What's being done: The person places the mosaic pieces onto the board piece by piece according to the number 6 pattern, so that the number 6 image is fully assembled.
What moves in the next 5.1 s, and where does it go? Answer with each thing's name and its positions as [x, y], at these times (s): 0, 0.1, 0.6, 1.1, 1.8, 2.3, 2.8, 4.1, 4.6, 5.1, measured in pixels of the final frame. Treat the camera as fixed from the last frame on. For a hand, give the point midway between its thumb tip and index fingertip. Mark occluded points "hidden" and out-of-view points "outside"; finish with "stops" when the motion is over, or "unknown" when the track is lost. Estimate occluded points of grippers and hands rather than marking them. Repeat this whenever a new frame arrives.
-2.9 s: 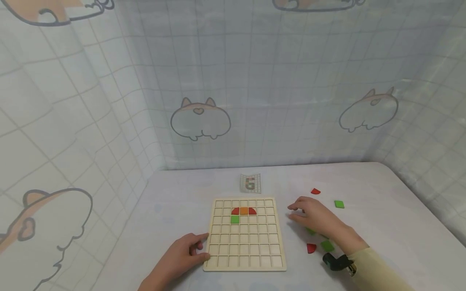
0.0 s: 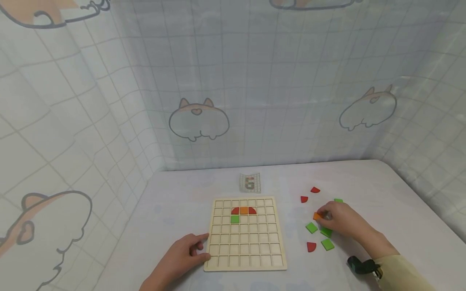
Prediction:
orange square tile: [317, 216] [317, 216] [312, 213] [302, 213] [284, 218] [268, 221] [254, 225] [234, 228] stops
right hand: [312, 221] [312, 221] [308, 218] [298, 217] [279, 222] [262, 226] [247, 228] [230, 234] [229, 234] [235, 230]

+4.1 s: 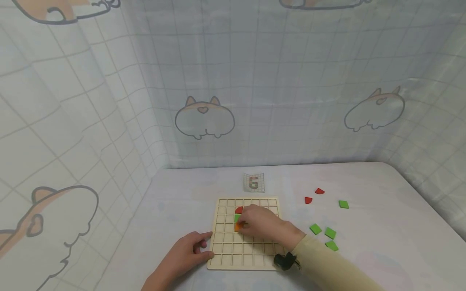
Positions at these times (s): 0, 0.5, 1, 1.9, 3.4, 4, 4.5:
right hand: [234, 232] [233, 233] [239, 229] [266, 225] [306, 233] stops

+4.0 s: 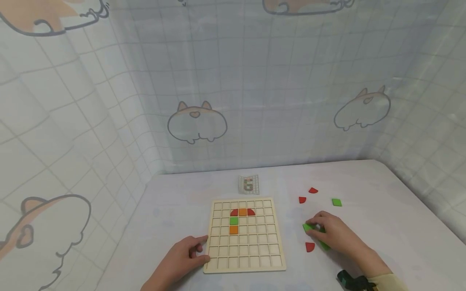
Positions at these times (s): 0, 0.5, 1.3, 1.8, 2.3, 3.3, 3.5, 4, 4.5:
green square tile: [308, 228] [308, 229] [299, 223] [282, 222] [265, 222] [245, 226] stops
right hand: [301, 233] [302, 235] [294, 229] [277, 227] [260, 228] [239, 232] [239, 233] stops

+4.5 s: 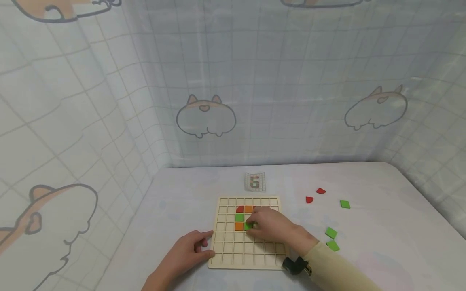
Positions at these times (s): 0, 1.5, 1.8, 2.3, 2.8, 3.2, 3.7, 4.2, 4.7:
right hand: [241, 231] [275, 213] [290, 209] [303, 208] [307, 202] [302, 202] [301, 204] [302, 206] [303, 207]

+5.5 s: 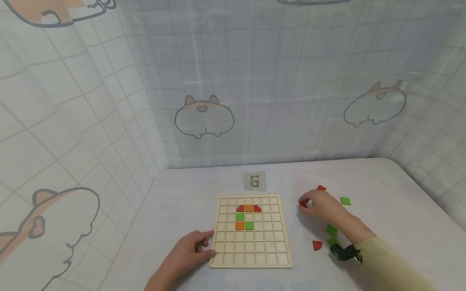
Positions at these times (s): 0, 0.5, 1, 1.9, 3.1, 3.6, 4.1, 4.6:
red quarter-circle tile: [302, 205] [292, 211] [282, 215] [262, 220] [258, 224] stops
right hand: [294, 208] [284, 215] [273, 220] [253, 227] [248, 230] [255, 224] [270, 223] [285, 224]

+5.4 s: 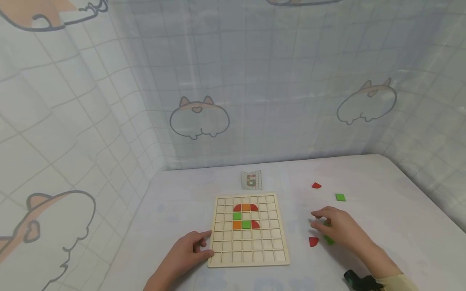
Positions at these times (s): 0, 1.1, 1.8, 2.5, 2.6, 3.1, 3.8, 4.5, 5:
green square tile: [328, 225] [329, 224] [329, 224] [319, 220] [316, 220] [300, 220] [280, 224] [268, 230] [261, 232]
right hand: [306, 224] [319, 227] [322, 229] [311, 226] [308, 226] [292, 225] [273, 229] [261, 235] [254, 237]

